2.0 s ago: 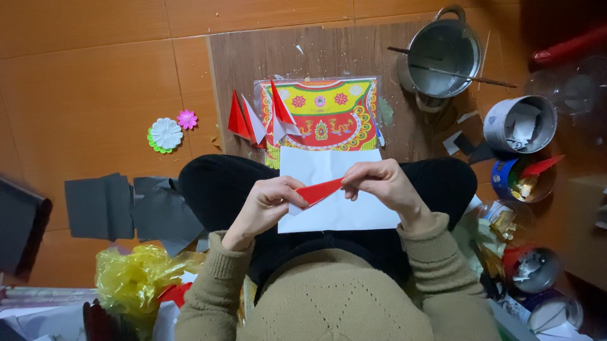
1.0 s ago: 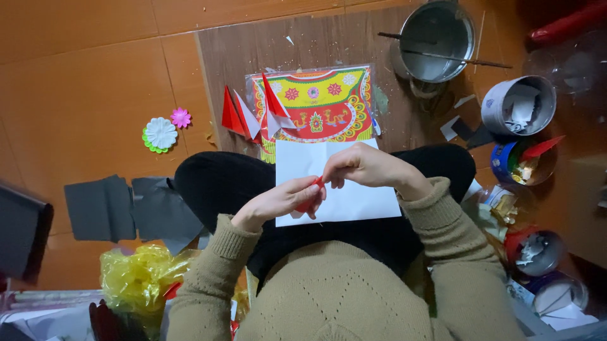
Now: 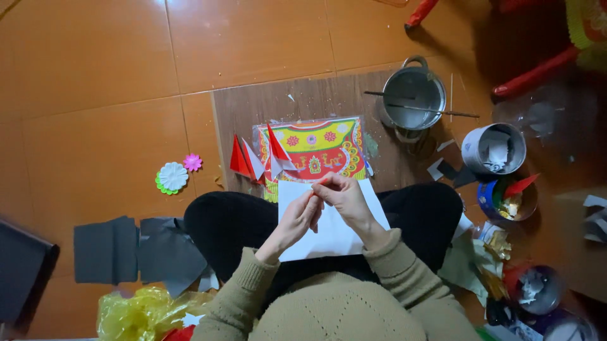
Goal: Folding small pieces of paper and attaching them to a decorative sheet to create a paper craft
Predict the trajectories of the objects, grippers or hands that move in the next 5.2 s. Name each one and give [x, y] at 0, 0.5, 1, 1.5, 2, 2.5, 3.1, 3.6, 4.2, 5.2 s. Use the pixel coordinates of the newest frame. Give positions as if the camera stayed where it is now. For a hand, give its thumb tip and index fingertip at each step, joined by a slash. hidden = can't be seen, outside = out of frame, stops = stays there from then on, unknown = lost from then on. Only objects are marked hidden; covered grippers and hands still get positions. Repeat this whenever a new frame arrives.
red folded paper piece: [315, 193] [315, 192] [316, 193] [316, 189] [313, 202] [323, 187] [305, 174] [301, 173] [301, 173] [305, 176]
left hand: [317, 196]/[324, 209] [315, 196]/[324, 206] [315, 197]/[324, 207] [315, 189]/[325, 201] [319, 185]/[320, 184] [315, 200]/[316, 199] [303, 177]/[298, 165] [298, 175]/[294, 167] [313, 178]/[310, 170] [316, 174]/[311, 171]
right hand: [313, 187]/[314, 186] [315, 183]/[315, 179] [319, 177]/[319, 181] [317, 172]/[319, 176] [316, 175]/[318, 179] [324, 162]/[328, 168] [313, 178]/[312, 158] [310, 188]/[308, 169] [313, 182]/[306, 167] [320, 177]/[317, 172]

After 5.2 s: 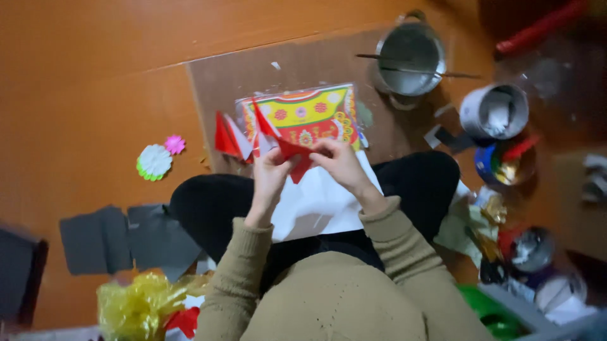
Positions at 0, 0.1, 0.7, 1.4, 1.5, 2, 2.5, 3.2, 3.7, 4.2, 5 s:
red folded paper piece: [295, 156] [293, 159] [301, 135] [308, 106] [314, 105] [336, 112] [360, 117] [327, 136] [325, 156] [321, 194] [316, 166]
gold-handled scissors: hidden hidden [415, 103] [431, 140] [429, 137] [358, 164] [361, 158] [451, 135] [450, 107] [445, 118] [445, 118]
left hand: [307, 154]/[302, 150] [308, 162]/[301, 155] [312, 133]/[300, 125] [322, 95]/[307, 97] [326, 94]/[311, 95] [342, 114]/[334, 104] [375, 111]/[356, 109] [344, 134]/[332, 132] [340, 161]/[331, 160] [334, 203]/[333, 194] [313, 170]/[308, 163]
right hand: [311, 157]/[308, 151] [313, 159]/[309, 154] [403, 121]/[405, 120] [422, 146]/[444, 132] [414, 156]/[419, 147] [358, 195]/[353, 154] [351, 177]/[359, 157] [465, 125]/[455, 126] [425, 125]/[434, 115] [344, 199]/[337, 203] [328, 164]/[328, 160]

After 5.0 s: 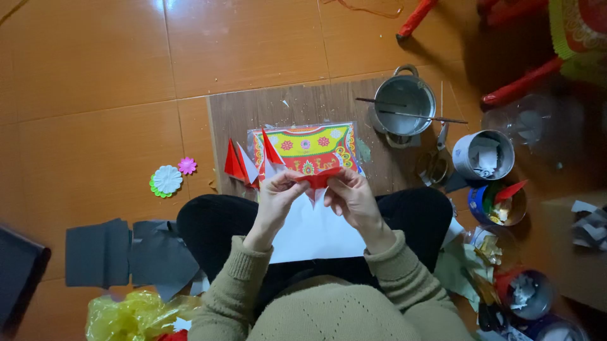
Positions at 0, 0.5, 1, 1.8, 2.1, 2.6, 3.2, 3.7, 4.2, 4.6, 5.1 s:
red folded paper piece: [316, 181] [319, 189] [313, 200] [315, 176] [328, 168] [328, 170] [308, 173] [312, 167] [296, 165] [301, 222] [329, 261]
left hand: [313, 184]/[309, 177] [306, 193]/[307, 192] [313, 210]/[315, 203] [308, 192]/[312, 185] [305, 189]/[308, 177] [314, 184]/[317, 185] [299, 183]/[296, 188] [303, 181]/[301, 185] [289, 176]/[287, 181] [296, 220]/[296, 221] [312, 251]/[314, 252]
right hand: [327, 180]/[328, 177] [336, 184]/[334, 186] [322, 215]/[322, 209] [313, 197]/[312, 197] [322, 185]/[327, 177] [324, 190]/[329, 176] [342, 186]/[345, 173] [453, 225]/[452, 219] [431, 206]/[431, 204] [357, 269]/[335, 242] [355, 260]/[343, 252]

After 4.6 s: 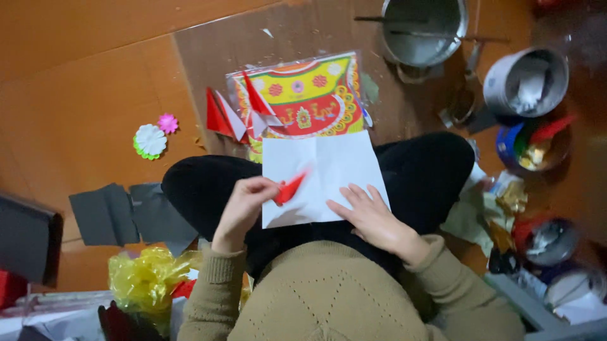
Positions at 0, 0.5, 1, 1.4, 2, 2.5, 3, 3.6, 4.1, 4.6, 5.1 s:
red folded paper piece: [289, 189] [324, 227] [327, 229] [325, 228] [334, 213] [331, 206] [328, 206] [332, 204] [331, 204] [338, 203] [183, 178]
large white paper sheet: [321, 178] [316, 190] [319, 193] [324, 199] [326, 187] stops
small white paper scrap: [477, 173] [477, 173] [477, 173] [477, 173] [477, 173] [477, 173] [457, 163] [431, 210] [427, 223] [427, 223] hidden
left hand: [283, 188]/[284, 188] [303, 222]/[305, 223] [316, 228]/[317, 228] [316, 228]/[317, 227] [322, 216]/[321, 219] [320, 206]/[318, 210] [317, 206]/[315, 211] [321, 204]/[318, 211] [320, 205]/[318, 210] [326, 207]/[325, 209] [181, 193]/[184, 193]
right hand: [358, 231]/[332, 205] [355, 222]/[342, 213] [335, 155]/[334, 156] [318, 165]/[318, 162] [458, 128]/[455, 125] [432, 193]/[422, 193] [468, 189]/[468, 194] [480, 230]/[481, 232] [462, 159]/[450, 143] [467, 165]/[464, 163] [430, 112]/[424, 100]

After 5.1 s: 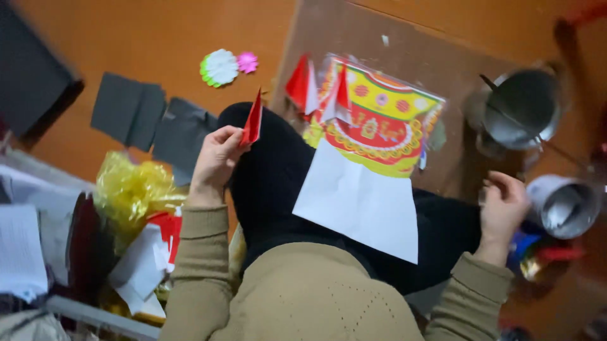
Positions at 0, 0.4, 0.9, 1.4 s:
red folded paper piece: [253, 121] [247, 125] [197, 131] [221, 140]
large white paper sheet: [360, 202] [342, 202] [361, 196] [367, 209]
left hand: [245, 134]/[245, 136] [238, 137]/[239, 139] [196, 145]/[199, 149] [219, 152]/[220, 156]
right hand: [487, 189]/[489, 175] [315, 151]/[309, 142] [317, 145]/[309, 144] [325, 158]/[325, 163]

